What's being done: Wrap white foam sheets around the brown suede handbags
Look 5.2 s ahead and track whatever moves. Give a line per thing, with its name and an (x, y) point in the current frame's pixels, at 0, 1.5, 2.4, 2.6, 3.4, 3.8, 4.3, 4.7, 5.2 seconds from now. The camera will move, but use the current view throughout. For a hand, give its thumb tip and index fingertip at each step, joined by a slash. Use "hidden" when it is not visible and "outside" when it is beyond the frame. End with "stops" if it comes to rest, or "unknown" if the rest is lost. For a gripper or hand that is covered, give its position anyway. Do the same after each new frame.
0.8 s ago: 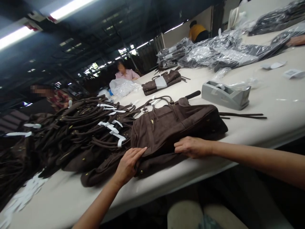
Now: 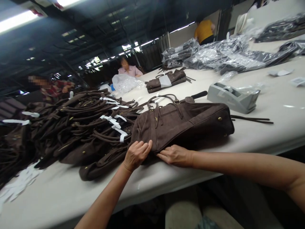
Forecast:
brown suede handbag: (177, 129) (166, 127) (168, 139) (172, 143) (187, 137) (200, 126) (200, 121) (196, 123) (188, 133)
left hand: (149, 147)/(154, 141) (144, 156)/(158, 149) (147, 166)/(169, 164) unknown
right hand: (164, 156)/(159, 156) (218, 127)/(207, 127) (203, 152)/(191, 144) (209, 161)/(194, 149) (206, 144)/(202, 135) (212, 132)/(227, 119) (223, 128)/(221, 122) (214, 128)/(219, 120) (210, 134)/(206, 122)

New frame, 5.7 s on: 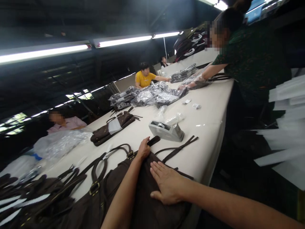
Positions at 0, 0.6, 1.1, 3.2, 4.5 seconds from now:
brown suede handbag: (141, 197) (130, 225) outside outside outside
left hand: (153, 142)/(151, 137) (92, 227)/(88, 216) outside outside outside
right hand: (149, 195)/(150, 169) (150, 199)/(148, 176) (157, 195)/(153, 181) outside outside

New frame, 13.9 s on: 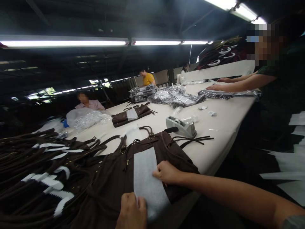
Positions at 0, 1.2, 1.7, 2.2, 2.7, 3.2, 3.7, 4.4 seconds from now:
white foam sheet: (148, 178) (152, 172) (151, 177) (150, 181) (141, 178) (142, 179) (145, 182) (149, 179)
left hand: (136, 197)/(139, 204) (150, 182)/(138, 172) (143, 177)/(132, 174) (145, 170)/(139, 172) (133, 169)/(129, 167) (138, 162)/(137, 165) (139, 161)/(136, 168) (140, 160)/(139, 162)
right hand: (153, 174)/(160, 179) (131, 131)/(135, 130) unknown

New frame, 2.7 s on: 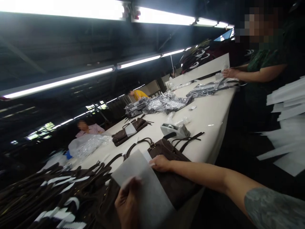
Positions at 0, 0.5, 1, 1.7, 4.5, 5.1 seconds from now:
white foam sheet: (145, 188) (148, 189) (151, 191) (155, 188) (160, 199) (162, 202)
left hand: (135, 180)/(133, 179) (142, 174)/(142, 177) (143, 173)/(142, 180) (143, 171)/(143, 173) (148, 178)/(140, 177) (145, 174)/(142, 177)

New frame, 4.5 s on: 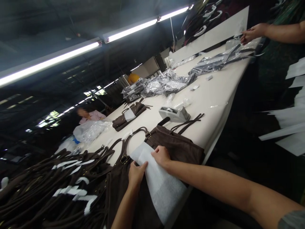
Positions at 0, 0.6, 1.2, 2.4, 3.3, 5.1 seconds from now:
left hand: (146, 161)/(139, 160) (143, 158)/(142, 160) (142, 158)/(139, 158) (140, 163)/(141, 165) (146, 155)/(146, 158) unknown
right hand: (153, 154)/(154, 154) (146, 148)/(151, 150) (140, 140)/(143, 140) (153, 147)/(154, 143) (160, 154)/(157, 155) (174, 111)/(178, 111)

